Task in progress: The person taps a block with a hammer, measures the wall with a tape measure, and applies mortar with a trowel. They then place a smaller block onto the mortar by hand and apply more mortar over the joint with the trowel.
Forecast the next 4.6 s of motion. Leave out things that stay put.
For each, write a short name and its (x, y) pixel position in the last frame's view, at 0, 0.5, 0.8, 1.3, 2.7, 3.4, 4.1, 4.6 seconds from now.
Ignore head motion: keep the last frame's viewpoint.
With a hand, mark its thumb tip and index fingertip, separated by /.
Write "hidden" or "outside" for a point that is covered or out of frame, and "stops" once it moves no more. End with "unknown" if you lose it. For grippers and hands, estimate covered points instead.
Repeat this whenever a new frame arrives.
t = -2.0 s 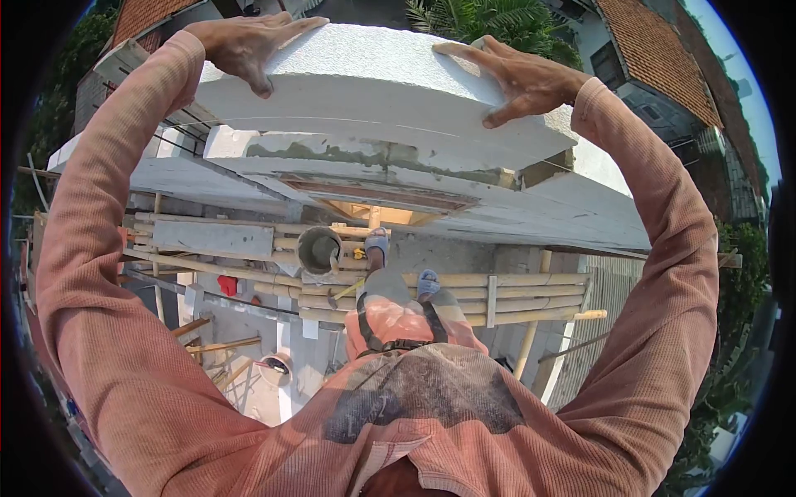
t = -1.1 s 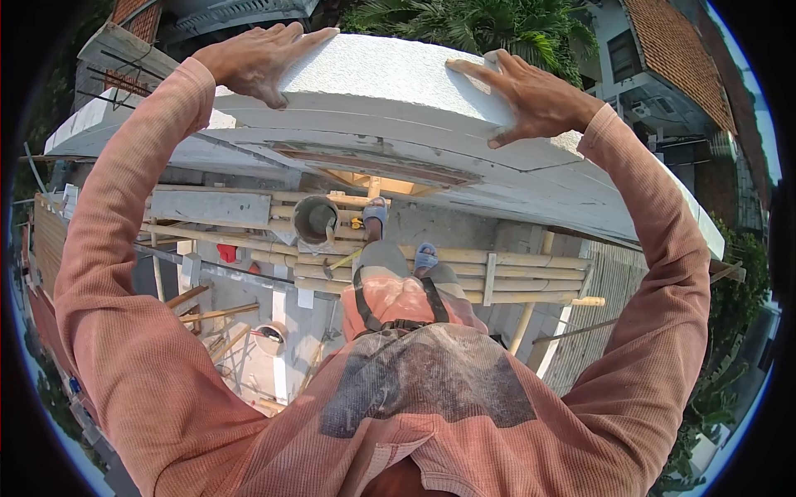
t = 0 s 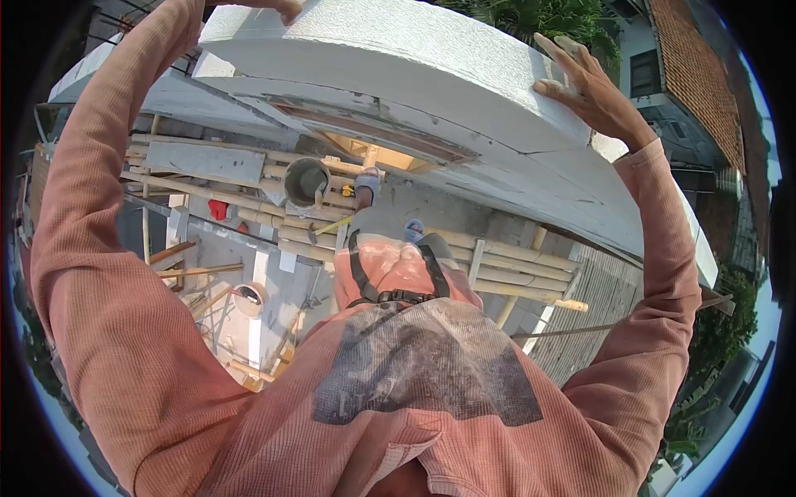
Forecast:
large white concrete block: (398, 60) (416, 58) stops
claw hammer with yellow handle: (327, 229) (327, 229) (327, 229) (327, 229) (398, 225) (735, 263) (612, 164) (586, 152)

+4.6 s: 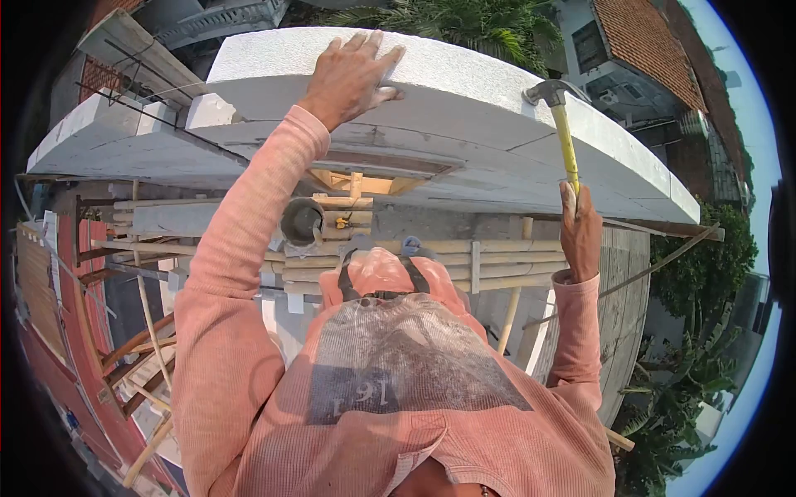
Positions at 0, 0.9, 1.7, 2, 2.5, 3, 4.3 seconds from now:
claw hammer with yellow handle: (563, 134) (238, 28) hidden hidden (183, 65) (190, 69) (645, 152)
left hand: (396, 90)/(400, 46) (397, 86)/(396, 47) (392, 71)/(391, 55) (394, 71)/(391, 53) (391, 78)/(387, 52) (388, 75)/(384, 51) (371, 85)/(390, 49)
right hand: (564, 188)/(570, 197) (386, 23)/(392, 10) (214, 27)/(230, 7) (195, 32)/(210, 7) (184, 35)/(195, 8) (189, 33)/(197, 14) (613, 186)/(602, 191)

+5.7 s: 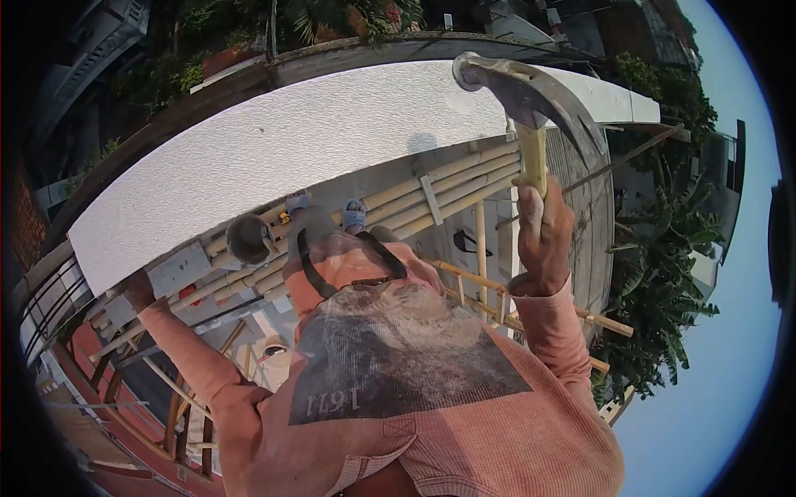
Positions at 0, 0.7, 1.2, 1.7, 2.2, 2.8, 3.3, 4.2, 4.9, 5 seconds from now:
claw hammer with yellow handle: (532, 143) (501, 98) (140, 192) (137, 134) (153, 175) (178, 126) (461, 44) (441, 75) (218, 100) (221, 99)
left hand: (129, 244)/(117, 241) (129, 247)/(115, 230) (127, 242)/(120, 228) (120, 260)/(120, 231) (117, 263)/(115, 229) (123, 261)/(120, 231) (76, 290)/(86, 236) (86, 249)/(94, 207) (92, 262)/(96, 220) (92, 262)/(96, 221)
right hand: (539, 187)/(533, 179) (522, 154)/(507, 149) (186, 203)/(197, 174) (193, 193)/(211, 164) (195, 190)/(221, 160) (226, 155)/(262, 136) (456, 86)/(460, 113) (436, 110)/(466, 102) (267, 62)/(233, 61) (271, 78)/(229, 86)

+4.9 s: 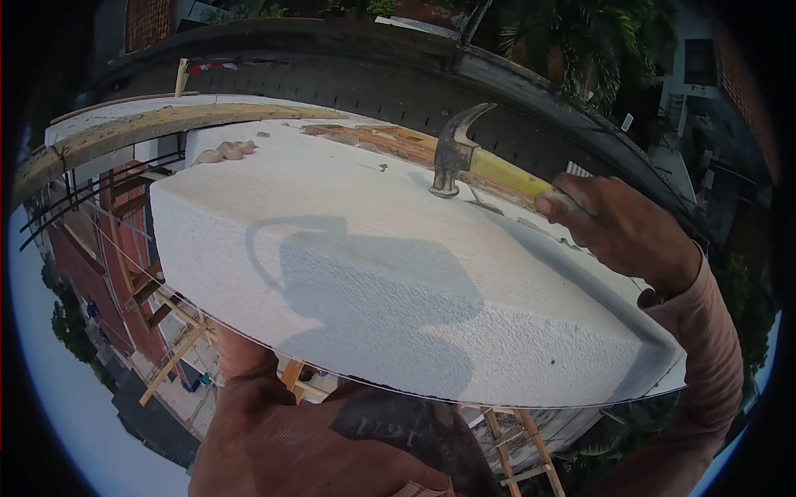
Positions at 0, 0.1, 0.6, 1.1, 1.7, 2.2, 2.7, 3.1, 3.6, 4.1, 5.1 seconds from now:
claw hammer with yellow handle: (504, 174) (505, 172) (488, 168) (477, 169) (470, 150) (620, 59) hidden (542, 483) (530, 427) (624, 387) (646, 406)
left hand: (184, 196)/(216, 140) (184, 198)/(215, 141) (186, 193)/(216, 140) (194, 187)/(223, 138) (199, 202)/(224, 152) (217, 192)/(197, 157) (179, 188)/(210, 132) (186, 185)/(215, 135) (166, 202)/(187, 152) (168, 186)/(186, 147) (218, 188)/(200, 162)
right hand: (587, 199)/(566, 161) (570, 212)/(537, 187) (537, 220)/(539, 197) (547, 193)/(528, 161) (540, 201)/(497, 164) (672, 195)/(668, 185) unknown

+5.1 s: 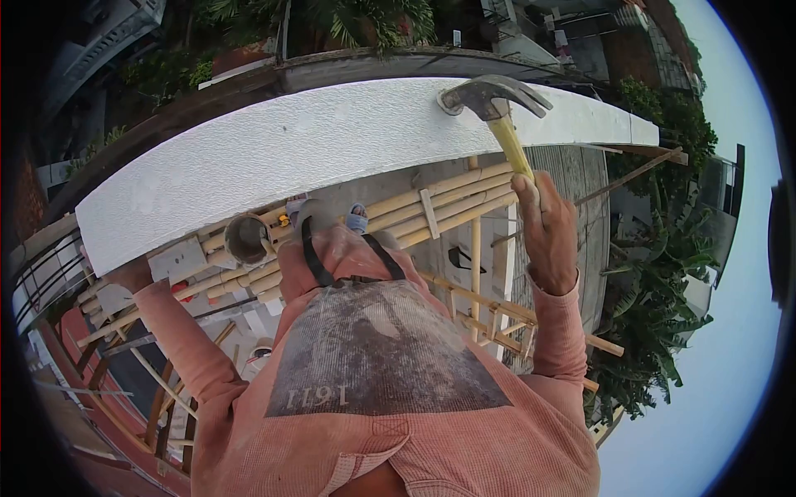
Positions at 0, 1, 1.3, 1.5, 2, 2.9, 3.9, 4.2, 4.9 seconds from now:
claw hammer with yellow handle: (506, 137) (571, 175) (580, 208) (567, 228) (537, 237) (581, 224) (587, 91) (585, 90) (580, 88)
left hand: (111, 224)/(98, 218) (125, 241)/(139, 191) (499, 98)/(474, 44) (527, 97)/(495, 64) (522, 102)/(478, 96) (446, 129)/(433, 14) (194, 213)/(122, 203) (188, 218)/(120, 205) (197, 228)/(127, 204)
right hand: (522, 181)/(525, 191) (560, 213)/(545, 208) (566, 239)/(552, 233) (557, 254)/(542, 251) (532, 262)/(517, 260) (553, 229)/(546, 232) (575, 101)/(569, 105) (571, 99)/(565, 107) (563, 90)/(558, 96)

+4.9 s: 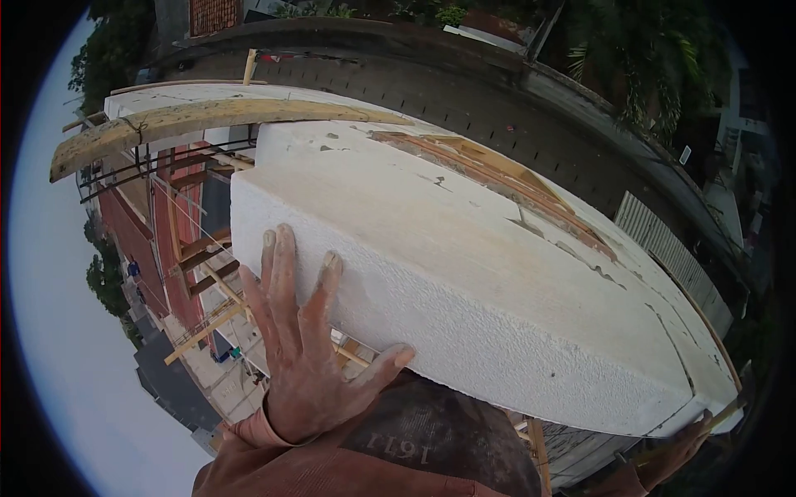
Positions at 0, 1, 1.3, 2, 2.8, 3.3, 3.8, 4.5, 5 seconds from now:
claw hammer with yellow handle: (719, 416) (709, 424) (712, 425) (706, 428) (710, 424) (704, 431) (706, 432) (653, 481) (648, 433)
left hand: (405, 352)/(330, 262) (435, 412)/(412, 330) (443, 381)/(437, 296) unknown
right hand: (711, 408)/(708, 400) (702, 428)/(710, 408) (703, 426)/(704, 412) (697, 430)/(699, 415) (698, 429)/(699, 410) (694, 436)/(696, 415) (696, 440)/(697, 418) (632, 495)/(649, 466) (633, 451)/(652, 435)

